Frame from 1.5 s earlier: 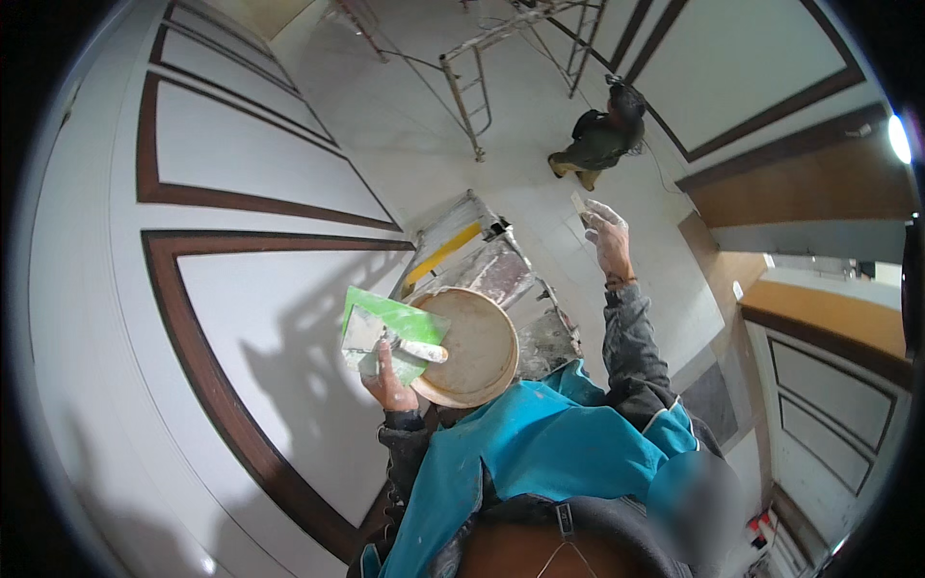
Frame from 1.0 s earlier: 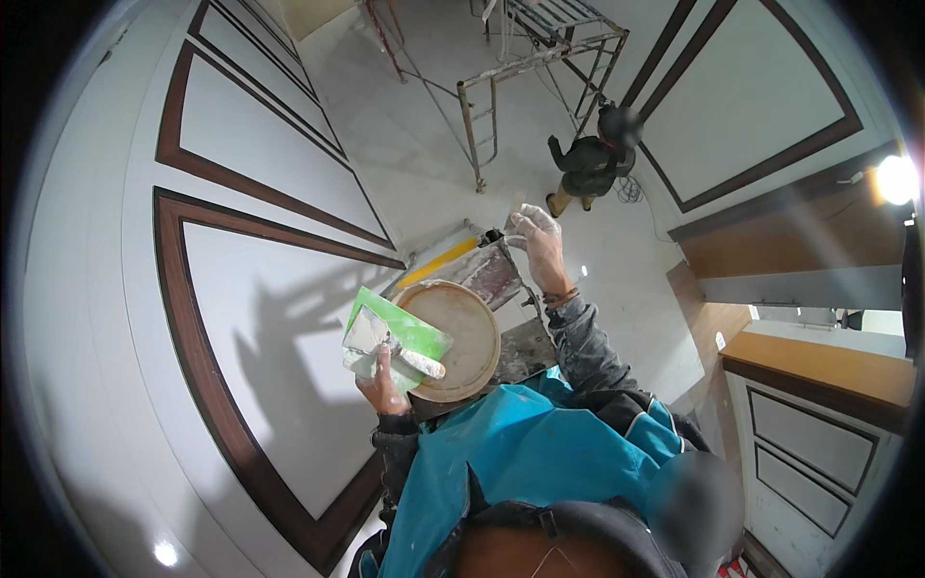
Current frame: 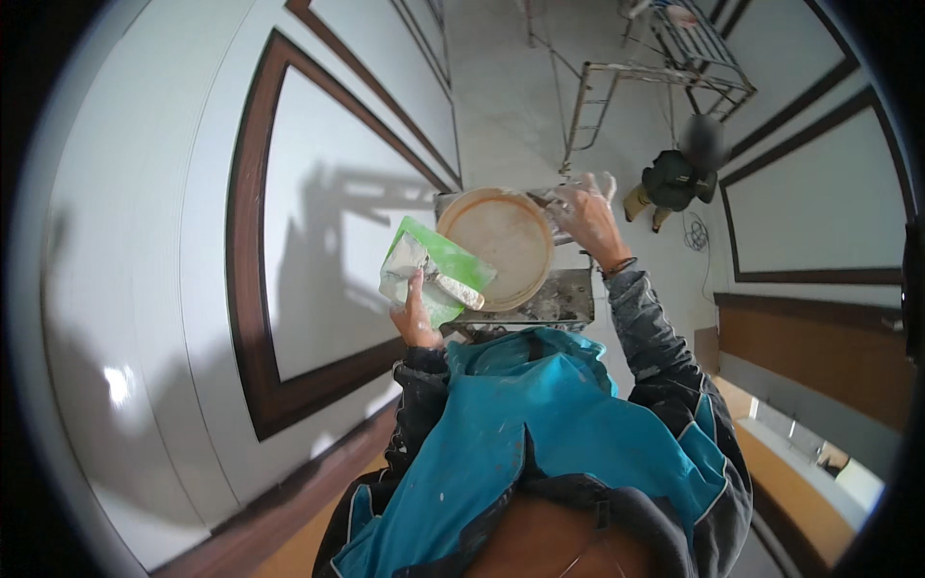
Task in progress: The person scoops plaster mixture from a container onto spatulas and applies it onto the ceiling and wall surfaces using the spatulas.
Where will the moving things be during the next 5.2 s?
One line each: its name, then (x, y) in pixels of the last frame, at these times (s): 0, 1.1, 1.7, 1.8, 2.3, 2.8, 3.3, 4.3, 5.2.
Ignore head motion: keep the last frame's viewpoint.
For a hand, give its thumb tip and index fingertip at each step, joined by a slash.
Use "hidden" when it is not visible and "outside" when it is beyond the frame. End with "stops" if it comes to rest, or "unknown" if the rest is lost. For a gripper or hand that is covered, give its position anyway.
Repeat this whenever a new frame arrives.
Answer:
green plastic plastering sheet: (438, 269) (411, 274) (369, 241) (370, 226) (403, 222) (435, 211) (386, 186) (466, 170) (474, 176)
wide putty knife with white handle: (428, 272) (495, 210) (554, 214) (554, 224) (540, 219) (531, 205) (529, 234) stops
round tan plaster bucket: (496, 249) (496, 249) (496, 249) (496, 249) (474, 253) (463, 251) (450, 197) (485, 238) (491, 235)
left hand: (418, 273)/(411, 268) (407, 301)/(399, 282) (378, 253)/(382, 242) (385, 241)/(385, 233) (413, 240)/(418, 234) (417, 235)/(408, 210) (391, 203)/(382, 189) (443, 206)/(445, 175) (443, 211)/(448, 175)
right hand: (554, 210)/(555, 194) (521, 250)/(505, 207) (570, 235)/(567, 221) (561, 245)/(561, 225) (537, 246)/(542, 226) (556, 222)/(551, 201) (539, 257)/(544, 236) (545, 259)/(545, 245) (542, 260)/(541, 244)

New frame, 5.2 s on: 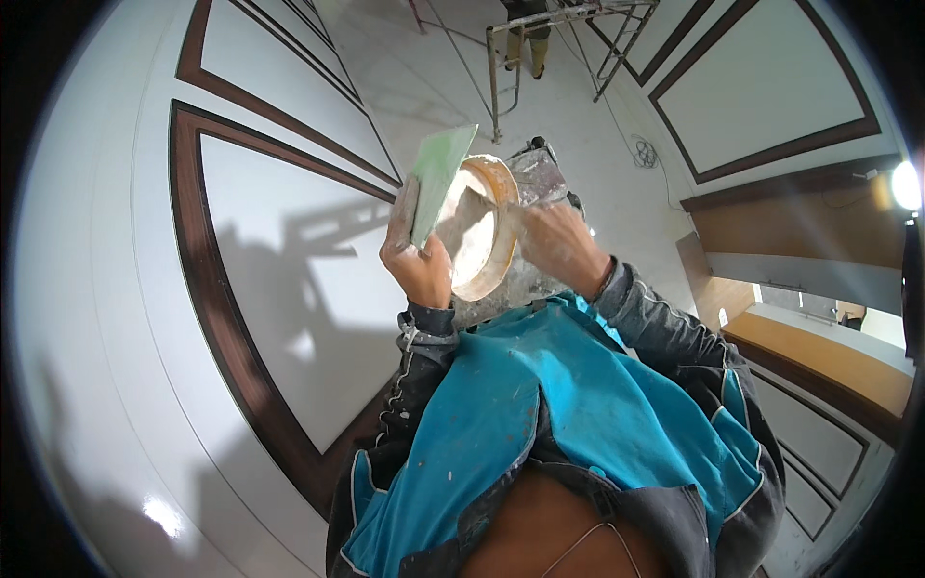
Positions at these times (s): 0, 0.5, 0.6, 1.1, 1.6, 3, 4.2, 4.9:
green plastic plastering sheet: (438, 176) (439, 168) (441, 167) (417, 190) (420, 198) (292, 270) (427, 302) (401, 275)
wide putty knife with white handle: (503, 208) (510, 201) (507, 213) (469, 277) (501, 239) (514, 220) (501, 280) (540, 215)
round tan plaster bucket: (476, 227) (476, 228) (475, 227) (470, 218) (467, 227) (449, 249) stops
left hand: (421, 221)/(412, 185) (419, 215)/(411, 181) (423, 207)/(412, 179) (416, 215)/(395, 194) (415, 227)/(396, 202) (286, 300)/(285, 286) (411, 321)/(397, 277) (377, 309)/(351, 273)
right hand: (530, 231)/(522, 217) (535, 232)/(521, 216) (533, 238)/(520, 220) (491, 298)/(477, 284) (519, 255)/(510, 240) (538, 233)/(525, 229) (553, 271)/(516, 254) (551, 242)/(534, 233)

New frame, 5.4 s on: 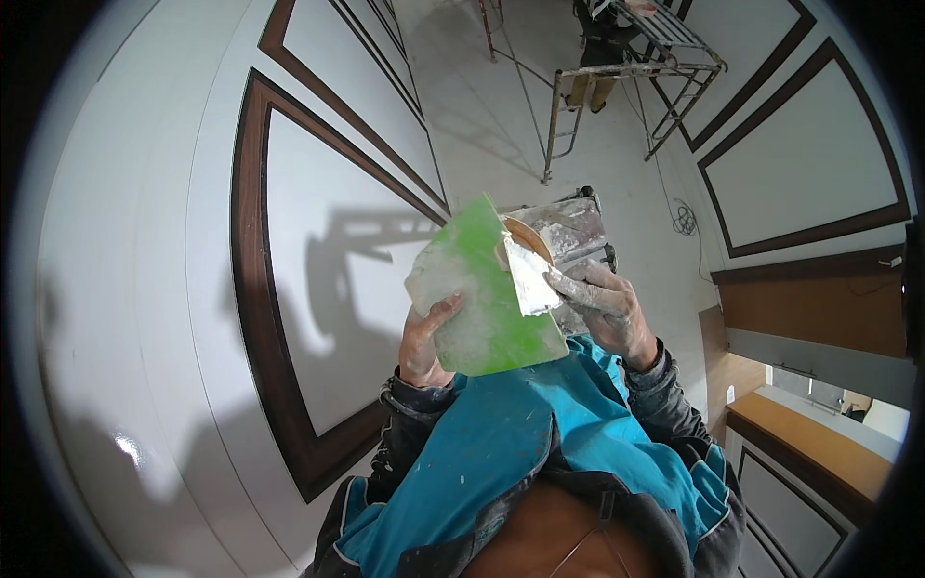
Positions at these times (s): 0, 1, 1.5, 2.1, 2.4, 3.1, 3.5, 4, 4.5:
green plastic plastering sheet: (480, 293) (420, 313) (373, 387) (410, 459) (419, 466) (380, 434) (392, 397) (404, 434) (435, 429)
wide putty knife with white handle: (542, 283) (482, 299) (423, 330) (413, 417) (444, 386) (451, 360) (439, 379) (349, 374) (157, 565)
left hand: (458, 299)/(453, 262) (417, 347)/(410, 312) (385, 411)/(365, 398) (382, 483)/(378, 456) (396, 483)/(380, 454) (399, 458)/(379, 440) (408, 423)/(378, 398) (401, 444)/(402, 436) (423, 445)/(423, 427)
right hand: (573, 302)/(551, 278) (519, 325)/(502, 299) (467, 319)/(429, 333) (453, 397)/(410, 414) (488, 364)/(440, 385) (501, 357)/(460, 347) (483, 376)/(450, 372) (400, 406)/(363, 395) (192, 550)/(158, 548)

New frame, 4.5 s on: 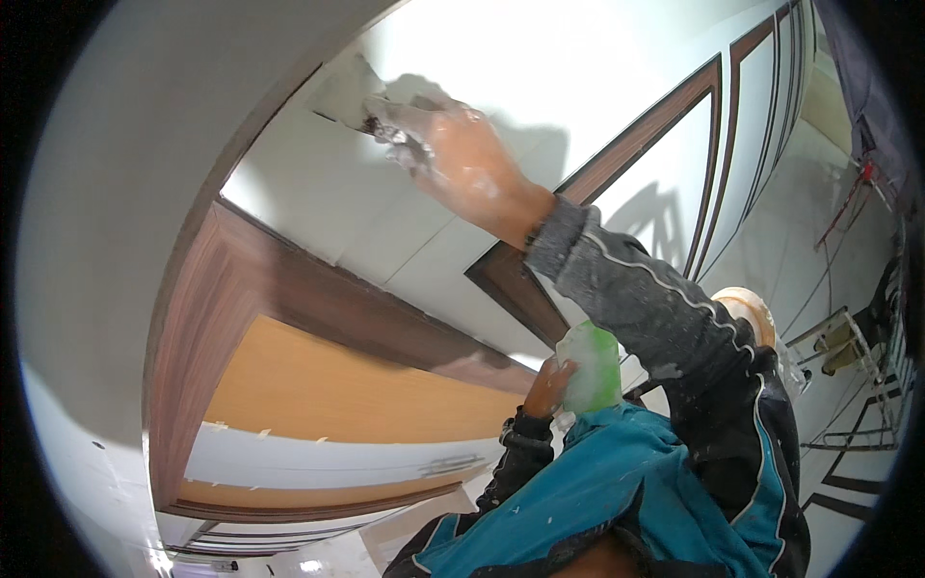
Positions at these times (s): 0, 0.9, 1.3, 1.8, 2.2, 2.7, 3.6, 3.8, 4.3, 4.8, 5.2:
green plastic plastering sheet: (590, 366) (568, 368) (563, 345) (533, 299) (601, 307) (635, 263) (686, 251) (686, 252) (707, 270) (614, 288) (544, 325)
wide putty knife with white handle: (361, 104) (341, 100) (417, 131) (536, 194) (677, 299) (760, 303) (787, 319) (793, 317) (756, 306) (691, 223) (356, 92)
left hand: (573, 361)/(583, 355) (552, 333)/(556, 326) (545, 308)/(550, 296) (489, 304)/(503, 290) (570, 310)/(581, 283) (598, 251)/(622, 231) (676, 263)/(667, 227) (669, 267)/(662, 239) (689, 290)/(698, 265) (606, 304)/(607, 289) (537, 339)/(530, 319)
right hand: (410, 149)/(390, 105) (378, 143)/(361, 107) (351, 143)/(352, 135) (570, 225)/(537, 199) (705, 330)/(695, 291) (776, 336)/(775, 303) (793, 351)/(785, 337) (798, 356)/(792, 334) (765, 343)/(762, 326) (720, 282)/(704, 244) (402, 143)/(387, 102)

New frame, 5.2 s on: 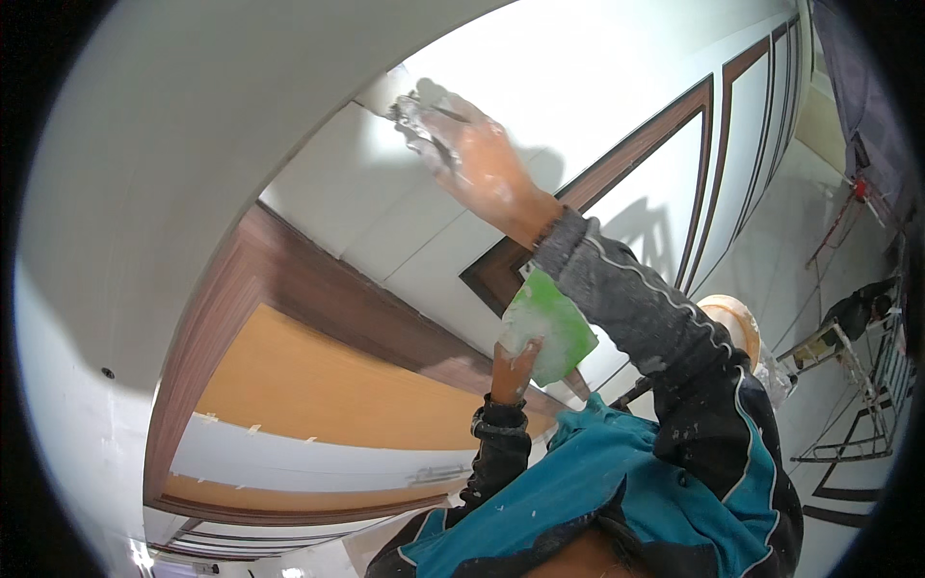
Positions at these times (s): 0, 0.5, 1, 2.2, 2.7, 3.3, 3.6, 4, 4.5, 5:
green plastic plastering sheet: (546, 329) (534, 347) (522, 312) (490, 357) (514, 352) (501, 367) (491, 375) (491, 364) (509, 369) (607, 325)
wide putty knife with white handle: (393, 98) (374, 95) (359, 86) hidden (432, 154) hidden hidden hidden (441, 236) (670, 290)
left hand: (540, 342)/(533, 323) (529, 348)/(524, 336) (520, 311)/(516, 298) (492, 367)/(481, 348) (490, 361)/(490, 347) (480, 376)/(482, 363) (470, 379)/(471, 368) (485, 357)/(484, 344) (483, 376)/(487, 358) (567, 318)/(584, 291)
right hand: (431, 150)/(421, 111) (392, 147)/(377, 111) (372, 140)/(367, 121) (345, 138)/(346, 133) (458, 185)/(445, 155) (585, 3)/(585, 5) (556, 10)/(560, 13) (344, 147)/(344, 137) (468, 253)/(462, 247) (707, 316)/(695, 288)

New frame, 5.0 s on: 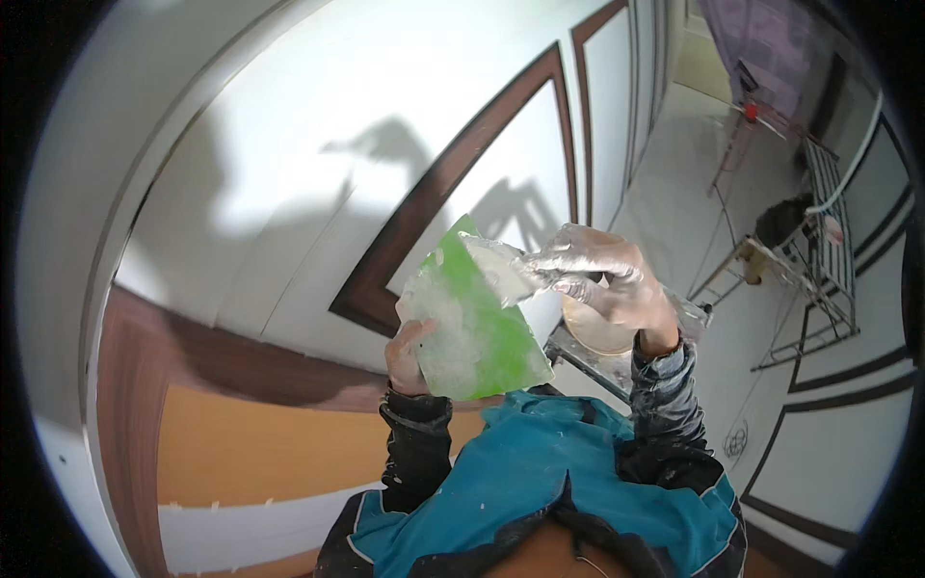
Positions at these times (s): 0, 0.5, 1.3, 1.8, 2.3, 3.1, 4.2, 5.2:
green plastic plastering sheet: (470, 318) (503, 270) (573, 291) (572, 298) (580, 296) (585, 290) stops
wide putty knife with white handle: (513, 270) (624, 275) (626, 319) (632, 327) (632, 327) (627, 329) (587, 327) (599, 304)
small narrow metal scraper: hidden hidden hidden (702, 342) (685, 326) (695, 324) (671, 316) (644, 300)
left hand: (427, 322)/(442, 290) (470, 262)/(488, 240) (569, 274)/(567, 271) (564, 289)/(561, 272) (573, 291)/(559, 254) (636, 365)/(655, 350) (577, 332)/(590, 327) (594, 309)/(602, 317)
right hand: (562, 286)/(537, 261) (655, 300)/(647, 275) (636, 337)/(642, 322) (702, 341)/(706, 334) (683, 321)/(691, 314) (690, 322)/(695, 318) (676, 316)/(680, 312) (643, 311)/(652, 299)

